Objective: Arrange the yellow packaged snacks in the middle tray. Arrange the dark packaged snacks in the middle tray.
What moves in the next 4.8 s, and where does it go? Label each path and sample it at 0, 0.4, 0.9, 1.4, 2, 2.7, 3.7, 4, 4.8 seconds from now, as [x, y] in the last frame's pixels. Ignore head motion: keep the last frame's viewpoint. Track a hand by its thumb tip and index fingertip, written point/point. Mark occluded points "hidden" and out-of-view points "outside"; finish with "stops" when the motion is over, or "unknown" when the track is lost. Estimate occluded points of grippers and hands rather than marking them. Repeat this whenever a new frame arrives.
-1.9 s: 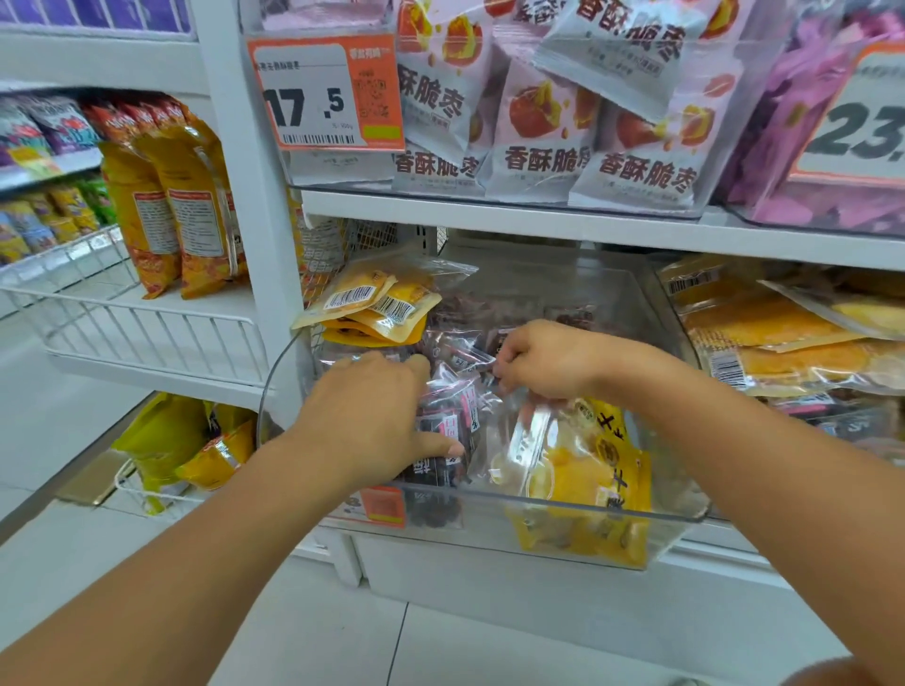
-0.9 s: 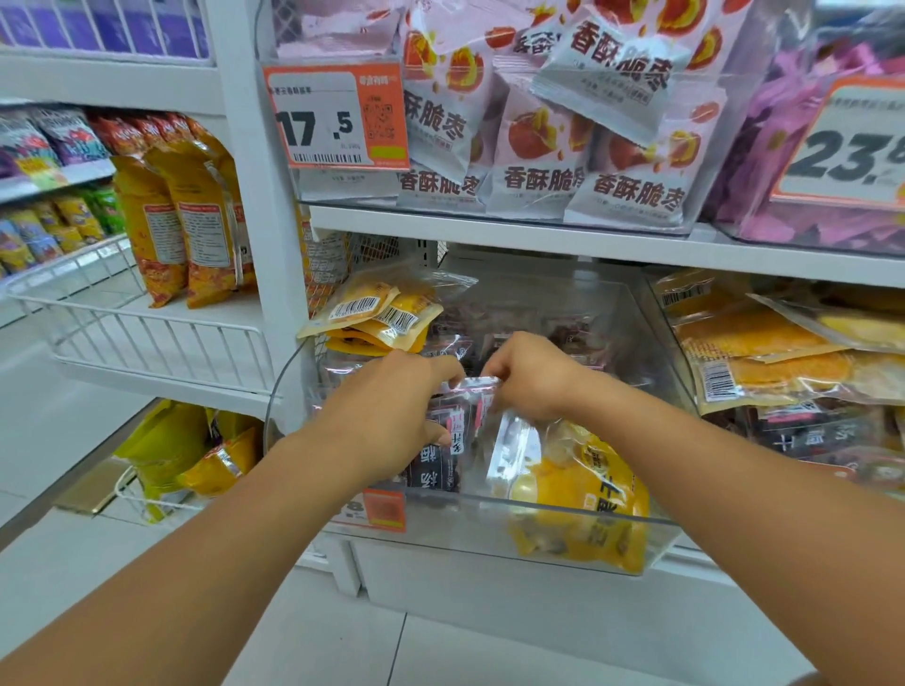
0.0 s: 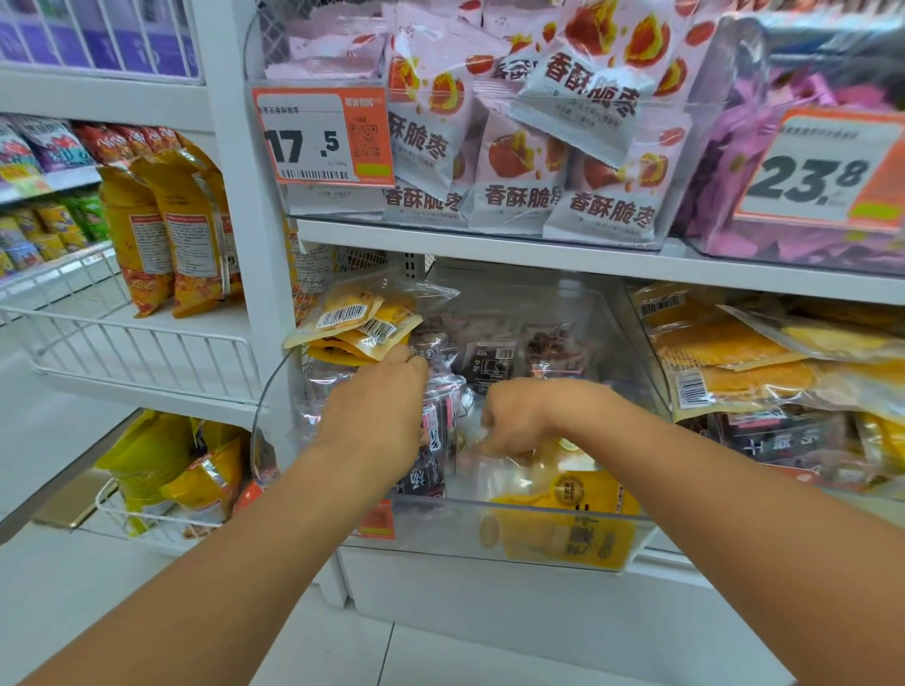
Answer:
bunch of dark dried bayberry packets: [775, 436] [775, 436] [775, 436] [775, 436] [775, 436] [775, 436] [796, 446] [852, 421] [470, 312]
bunch of yellow dried mango packets: [559, 498] [556, 497] [562, 489] [564, 478] [575, 477] [562, 487] stops
left hand: [421, 428]/[419, 377] [425, 423]/[421, 372] [431, 426]/[421, 374] [452, 432]/[452, 367] [538, 450]/[515, 482] [763, 445]/[721, 400] [745, 403]/[732, 411] [759, 400]/[749, 416] [431, 310]/[451, 325]
right hand: [467, 450]/[514, 451] [475, 437]/[488, 424] [477, 434]/[514, 424] [516, 501]/[533, 502] [550, 481]/[617, 471] [827, 459]/[821, 405] [874, 455]/[818, 423] outside [553, 384]/[579, 367]

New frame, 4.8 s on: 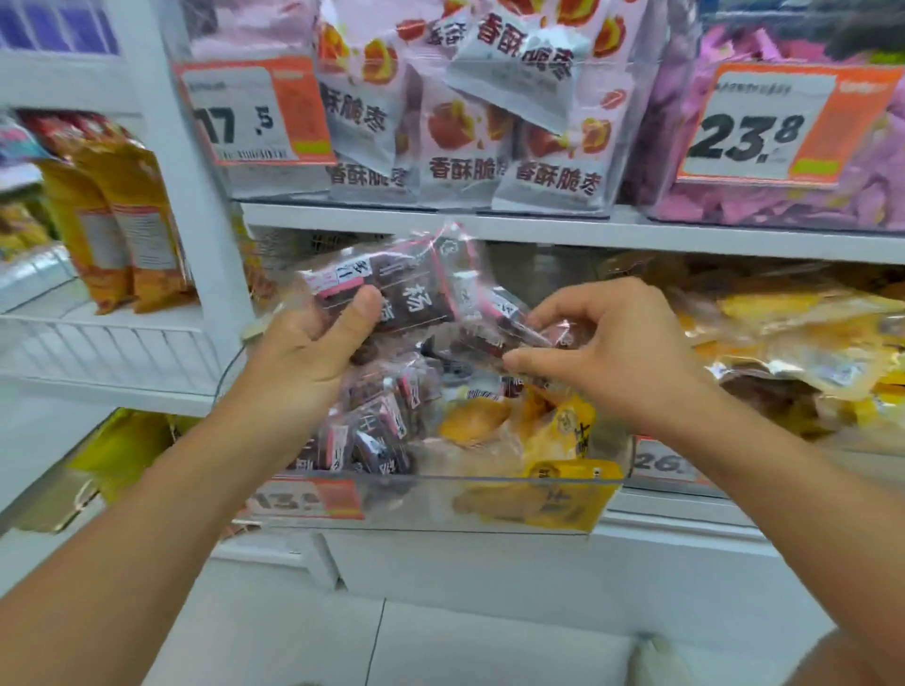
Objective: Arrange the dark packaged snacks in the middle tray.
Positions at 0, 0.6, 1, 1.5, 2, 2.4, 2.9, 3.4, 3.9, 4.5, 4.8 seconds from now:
bunch of dark dried bayberry packets: [417, 290] [418, 322] [396, 415] [388, 449] [394, 456] [397, 455] [394, 446] [401, 432] [391, 475] [390, 454] [386, 453]
dark dried bayberry packet: [522, 338] [522, 338] [522, 338] [522, 338] [522, 338] [522, 338] [522, 338] [502, 337] [482, 336] [456, 353] [445, 356]
left hand: [372, 289]/[399, 304] [413, 361]/[392, 311] [322, 438]/[295, 411] [324, 432]/[304, 409] [375, 458]/[382, 413] [368, 414]/[362, 427] [371, 426]/[374, 385] [387, 430]/[383, 406] [460, 410]/[434, 327] [430, 414]/[395, 359] [433, 407]/[401, 343]
right hand: [507, 358]/[533, 340] [427, 346]/[444, 298] [413, 434]/[421, 400] [380, 471]/[391, 438] [374, 386]/[356, 393] [372, 408]/[380, 407] [381, 382]/[406, 396] [424, 406]/[420, 417] [493, 303]/[500, 328] [500, 340]/[482, 345] [466, 340]/[459, 333]

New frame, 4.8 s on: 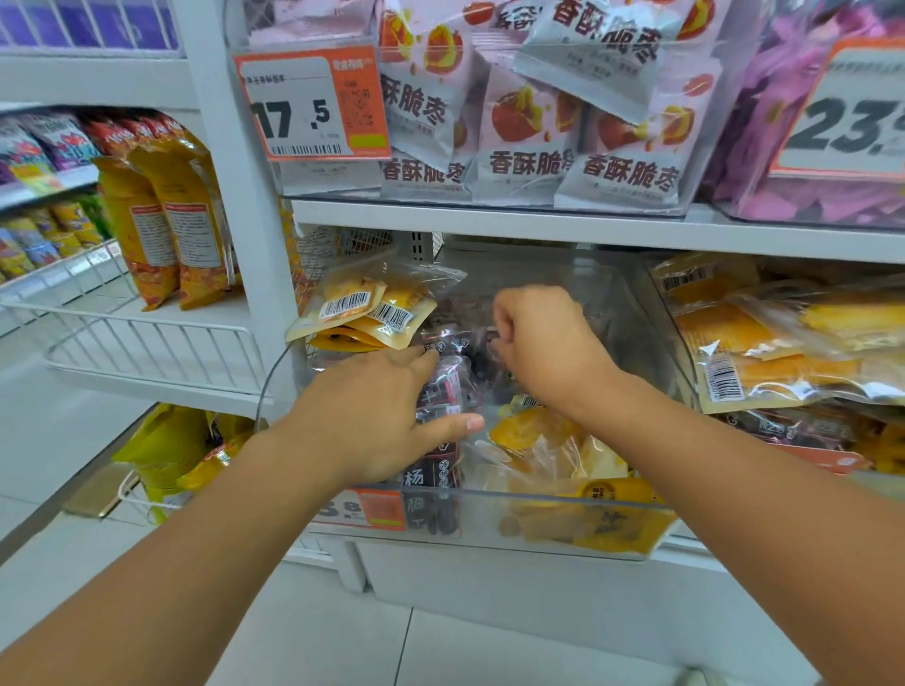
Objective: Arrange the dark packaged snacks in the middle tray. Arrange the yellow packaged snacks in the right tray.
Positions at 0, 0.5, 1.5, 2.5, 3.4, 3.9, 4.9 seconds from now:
bunch of yellow dried mango packets: [573, 474] [573, 474] [573, 474] [613, 474] [655, 363] [659, 451] outside
dark dried bayberry packet: [491, 361] [486, 362] [489, 365] [515, 351] stops
left hand: [485, 416]/[447, 346] [466, 415]/[433, 354] [469, 409]/[425, 381] [546, 465]/[533, 466] [600, 385]/[578, 348] [563, 347]/[653, 416] [877, 306]/[836, 319]
right hand: [514, 345]/[508, 338] [470, 328]/[460, 306] [491, 340]/[484, 345] [601, 483]/[559, 444] [681, 316]/[632, 307] [665, 396]/[648, 386] outside

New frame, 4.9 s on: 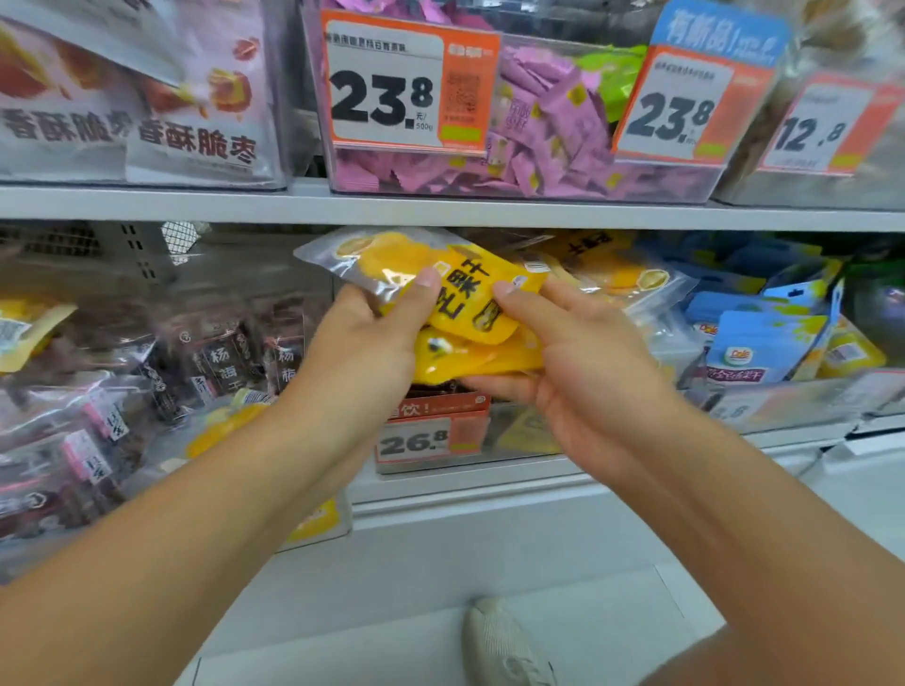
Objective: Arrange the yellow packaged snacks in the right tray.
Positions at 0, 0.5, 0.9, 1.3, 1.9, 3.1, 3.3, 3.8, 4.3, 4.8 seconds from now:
bunch of yellow dried mango packets: [445, 300] [463, 269] [462, 270] [457, 266] [429, 282] [437, 270] [433, 269] [429, 276] [434, 272] [440, 274]
pair of dark dried bayberry packets: hidden hidden hidden hidden hidden [433, 378] [433, 378] [419, 372] [407, 383] [392, 387]
pale yellow mango packets with barcodes: [410, 311] [410, 311] [461, 362] [476, 364] [489, 342] [508, 310] [514, 308] [510, 311] [523, 308] [520, 307]
left hand: [432, 265]/[431, 280] [430, 275]/[407, 248] [437, 279]/[417, 245] [428, 302]/[413, 237] [438, 333]/[393, 262] [446, 327]/[398, 256] [442, 320]/[402, 256] [433, 328]/[413, 263] [447, 322]/[416, 255] [415, 314]/[414, 245]
right hand: [492, 291]/[476, 290] [517, 281]/[524, 243] [482, 368]/[471, 286] [512, 460]/[496, 366] [513, 396]/[528, 349] [491, 360]/[489, 375] [454, 372]/[459, 358] [444, 379]/[445, 352] [443, 374]/[423, 369] [406, 386]/[401, 362]

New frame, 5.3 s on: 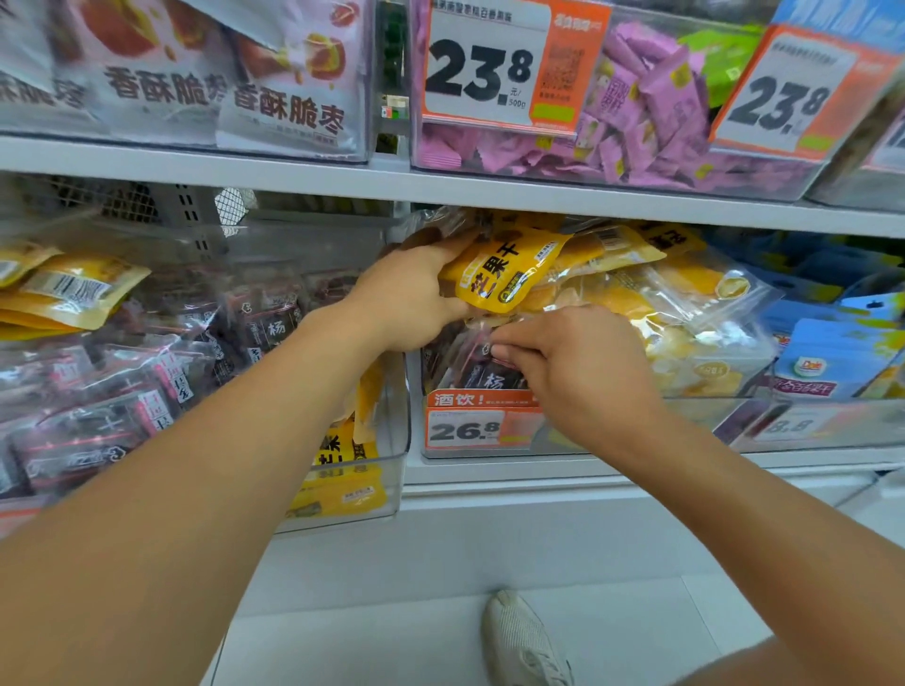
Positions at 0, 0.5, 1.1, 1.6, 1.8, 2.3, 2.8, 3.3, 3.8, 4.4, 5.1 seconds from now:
bunch of yellow dried mango packets: [502, 265] [499, 271] [489, 338] [481, 338] [482, 342] [451, 337] [404, 331] stops
pair of dark dried bayberry packets: [478, 362] [575, 331] [644, 320] [622, 336] [624, 343] [223, 344] [206, 315] [201, 354] [178, 357] [194, 362] [194, 362]
pair of yellow dried mango packets: [346, 431] [346, 431] [346, 431] [346, 431] [346, 431] [346, 431] [346, 431] [346, 431] [346, 431] [331, 441] [308, 426]
pale yellow mango packets with barcodes: [580, 290] [592, 267] [582, 281] stops
left hand: [476, 303]/[480, 227] [484, 314]/[483, 239] [496, 354]/[495, 260] [497, 346]/[473, 282] [498, 333]/[479, 283] [345, 419]/[306, 288] [171, 348]/[145, 260] [147, 418]/[170, 346] [246, 431]/[213, 396] [251, 437]/[240, 367] [233, 371]/[229, 365]
right hand: [496, 338]/[489, 343] [630, 310]/[604, 293] [681, 307]/[646, 293] [673, 314]/[647, 305] [682, 312]/[655, 297] [323, 295]/[294, 265] [244, 336]/[271, 279] [225, 369]/[236, 320] [213, 384]/[260, 327] [311, 468]/[319, 430] [348, 366]/[321, 374]

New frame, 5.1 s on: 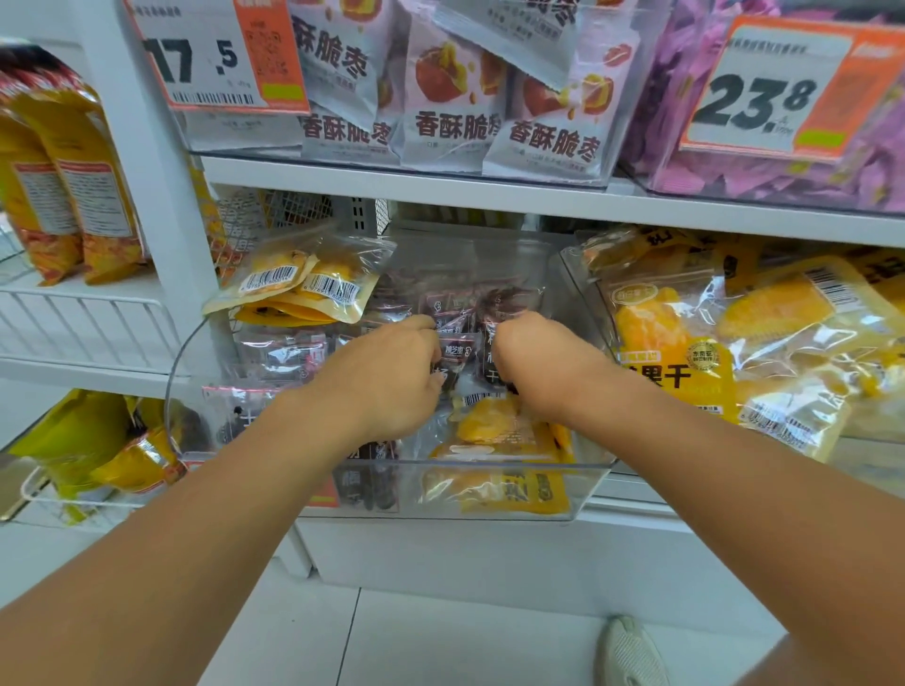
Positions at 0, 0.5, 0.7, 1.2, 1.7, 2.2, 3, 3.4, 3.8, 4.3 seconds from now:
pair of dark dried bayberry packets: [455, 354] [441, 364] [431, 365] [429, 368] [417, 352] stops
pair of yellow dried mango packets: [502, 424] [502, 424] [502, 424] [502, 424] [502, 424] [502, 424] [517, 437] [547, 360] [372, 281] [323, 293]
left hand: [439, 368]/[430, 362] [422, 340]/[407, 320] [387, 379]/[355, 340] [419, 430]/[374, 344] [319, 499]/[316, 389] [347, 339]/[284, 295] [451, 373]/[436, 324] [431, 374]/[425, 327] [321, 317]/[316, 222] [360, 326]/[334, 271]
right hand: [537, 372]/[523, 379] [444, 365]/[481, 308] [410, 370]/[462, 331] [414, 358]/[444, 303] [385, 482]/[433, 478] [413, 351]/[476, 369] [465, 383]/[493, 396] [563, 310]/[574, 324] [412, 270]/[397, 270] [384, 273]/[400, 291]

